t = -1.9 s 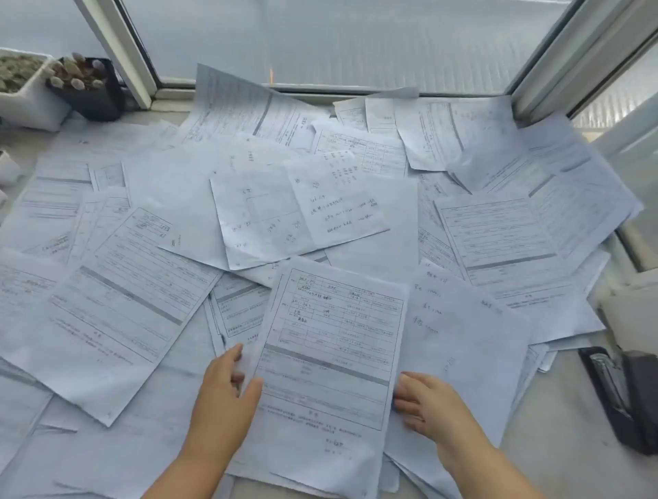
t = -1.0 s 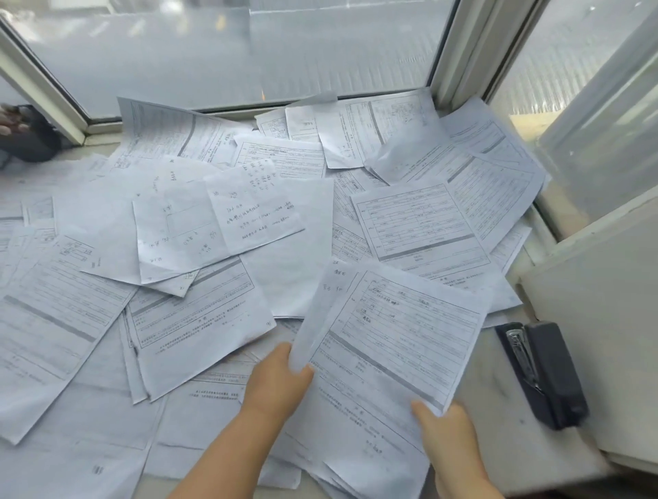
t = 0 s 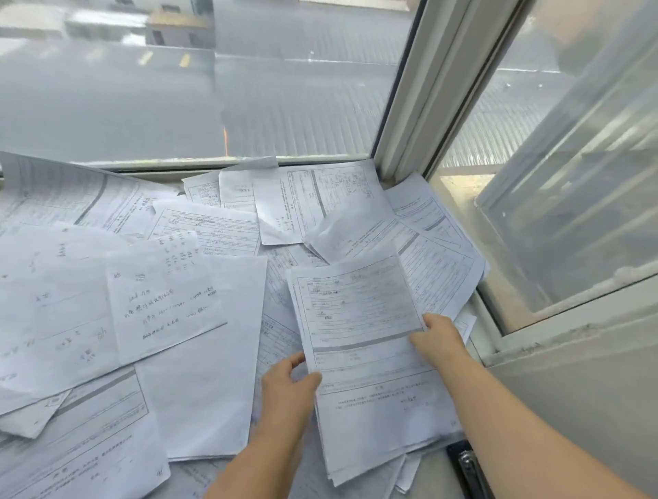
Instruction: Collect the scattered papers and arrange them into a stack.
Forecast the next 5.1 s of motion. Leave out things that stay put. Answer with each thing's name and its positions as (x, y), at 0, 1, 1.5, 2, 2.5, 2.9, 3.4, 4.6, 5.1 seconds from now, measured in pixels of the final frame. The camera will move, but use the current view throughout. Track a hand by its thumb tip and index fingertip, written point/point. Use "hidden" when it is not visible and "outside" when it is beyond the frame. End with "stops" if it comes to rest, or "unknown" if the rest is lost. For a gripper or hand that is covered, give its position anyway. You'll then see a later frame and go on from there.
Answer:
stack of printed forms: (372, 360) (384, 269) (384, 250) (276, 395) (320, 389) (311, 405) (350, 389) (315, 340) (331, 340)
printed form with curled corner: (314, 201) (314, 201) (314, 201) (314, 201) (314, 201) (314, 201) (314, 201) (330, 199) (341, 253)
left hand: (323, 374)/(316, 352) (365, 301)/(348, 287) (357, 281)/(358, 286) (190, 403)/(212, 404) (123, 411)/(143, 392) (126, 246)/(131, 257) (271, 289)/(270, 309) (270, 235)/(281, 225) unknown
right hand: (420, 338)/(413, 335) (413, 238)/(422, 232) (415, 222)/(410, 220) (338, 374)/(338, 396) (366, 370)/(357, 356) (350, 374)/(332, 363) (354, 376)/(335, 364) (355, 367)/(352, 345) unknown

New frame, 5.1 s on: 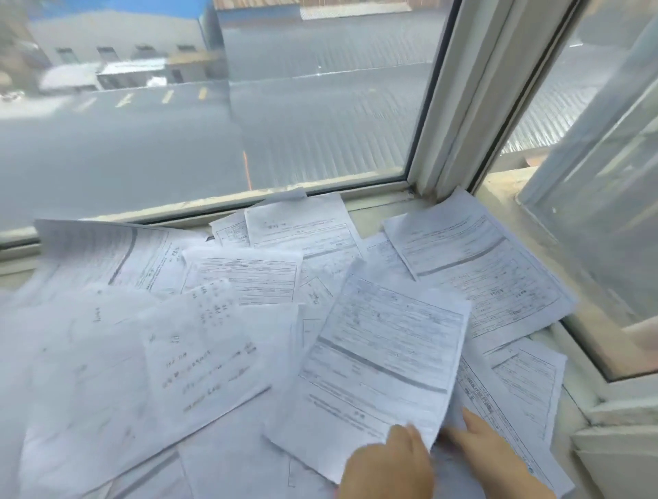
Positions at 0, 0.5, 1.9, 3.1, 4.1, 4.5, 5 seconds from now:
stack of printed forms: (394, 403) (419, 407) (423, 493) (370, 476) (380, 490) (391, 497) (472, 429)
printed form with curled corner: (386, 290) (408, 417) hidden hidden hidden hidden hidden
creased sheet with handwritten notes: (154, 381) (154, 381) (154, 381) (325, 441) (376, 469) hidden hidden
blank white sheet: (242, 442) (242, 442) outside hidden hidden hidden hidden

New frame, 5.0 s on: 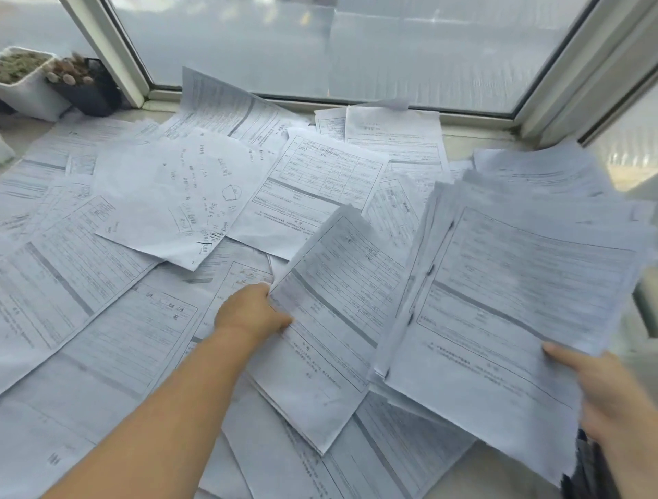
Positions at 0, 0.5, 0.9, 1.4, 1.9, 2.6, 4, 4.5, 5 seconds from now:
stack of printed forms: (504, 319) (401, 337) (391, 336) (414, 117) (378, 185) (225, 253) outside outside outside
printed form with grey band: (329, 324) (274, 241) (394, 326) hidden hidden hidden hidden hidden hidden
left hand: (290, 314)/(271, 304) (228, 276)/(234, 252) (347, 338)/(325, 311) (315, 227)/(314, 196) (300, 241)/(291, 226) (156, 354)/(141, 326) unknown
right hand: (538, 346)/(527, 328) (439, 343)/(430, 328) (425, 334)/(419, 321) (457, 234)/(459, 194) (426, 235)/(437, 217) (255, 317)/(247, 296) outside outside (137, 338)/(118, 331)

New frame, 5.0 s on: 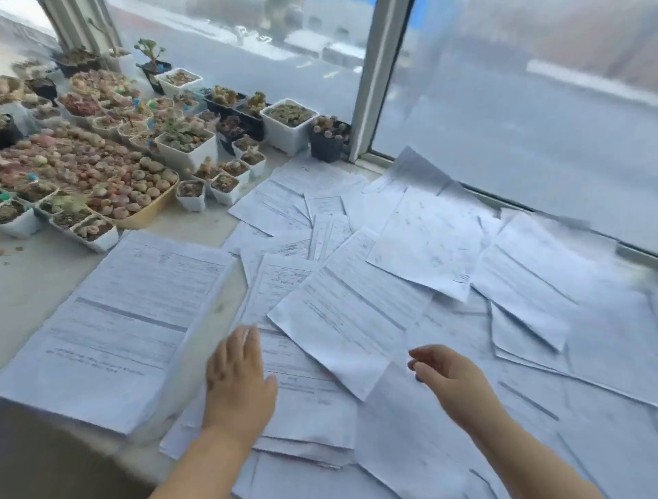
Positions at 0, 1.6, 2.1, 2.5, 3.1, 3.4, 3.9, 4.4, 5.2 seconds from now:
second stack of printed forms: hidden (399, 363) (497, 419) (502, 417) (455, 379) (433, 360) (502, 381) (519, 388) (451, 374)
stapled printed form: (529, 278) (529, 278) (529, 278) (529, 278) (529, 278) (529, 278) (556, 281) (513, 384) hidden
printed form with table: hidden (628, 343) (628, 343) (628, 343) (628, 343) (628, 343) (628, 343) (628, 343) outside
left hand: (272, 407)/(250, 346) (363, 358)/(367, 364) (460, 387)/(464, 384) (482, 389)/(487, 388) (431, 400)/(424, 385) (428, 383)/(403, 373) (480, 407)/(489, 390) (516, 406)/(482, 391) (449, 409)/(423, 385)
right hand: (415, 370)/(406, 360) outside outside (606, 397)/(608, 413) (607, 336)/(602, 331) (589, 314)/(581, 329) (608, 328)/(598, 311) (570, 405)/(559, 394) (637, 351)/(627, 346)

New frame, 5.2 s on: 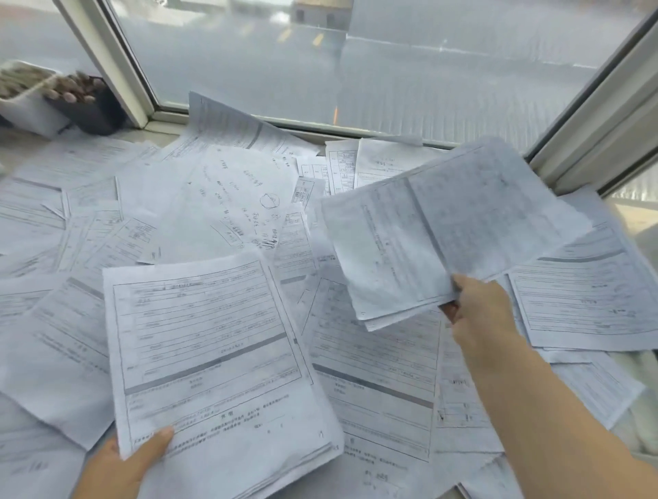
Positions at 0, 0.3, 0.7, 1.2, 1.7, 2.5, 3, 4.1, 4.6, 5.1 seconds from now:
second stack of printed forms: (216, 376) (272, 358) (380, 362) (381, 340) (375, 350) (368, 359) (372, 356) (298, 348) hidden hidden
printed form with table: (447, 231) (407, 335) (405, 351) hidden hidden hidden hidden hidden hidden hidden
printed form with grey band: (586, 283) (586, 283) (586, 283) (592, 263) (598, 246) (382, 359) (391, 357) hidden hidden hidden
printed form: (518, 280) (518, 280) (518, 280) (518, 280) (518, 280) (518, 280) (537, 279) (297, 348) hidden hidden
left hand: (184, 432)/(178, 401) (269, 421)/(270, 408) (320, 338)/(332, 355) (356, 378)/(344, 356) (352, 385)/(337, 360) (333, 385)/(331, 362) (337, 383)/(336, 363) (277, 400)/(264, 380) unknown
right hand: (444, 281)/(443, 274) (461, 341)/(450, 340) (453, 339)/(437, 332) (519, 316)/(577, 297) (618, 326)/(612, 296) (472, 389)/(485, 355) (537, 329)/(536, 331) (490, 327)/(481, 321) unknown

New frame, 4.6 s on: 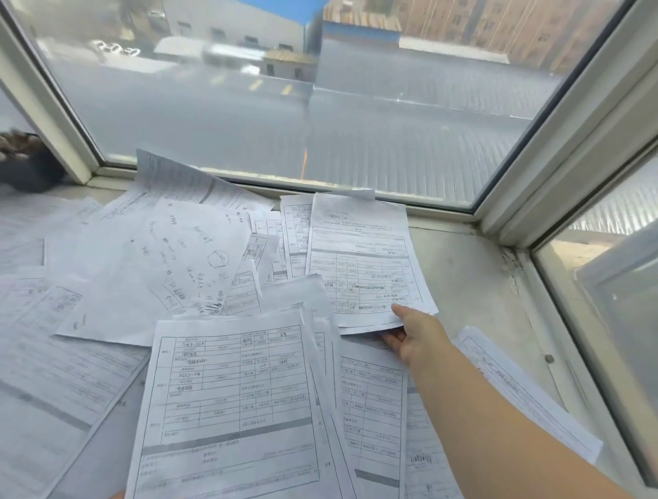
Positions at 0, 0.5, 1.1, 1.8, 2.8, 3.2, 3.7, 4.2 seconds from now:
second stack of printed forms: hidden hidden outside (221, 277) (227, 398) outside outside outside
signed printed form: (372, 422) (372, 422) (372, 422) (372, 422) (372, 422) (372, 422) (471, 384) outside

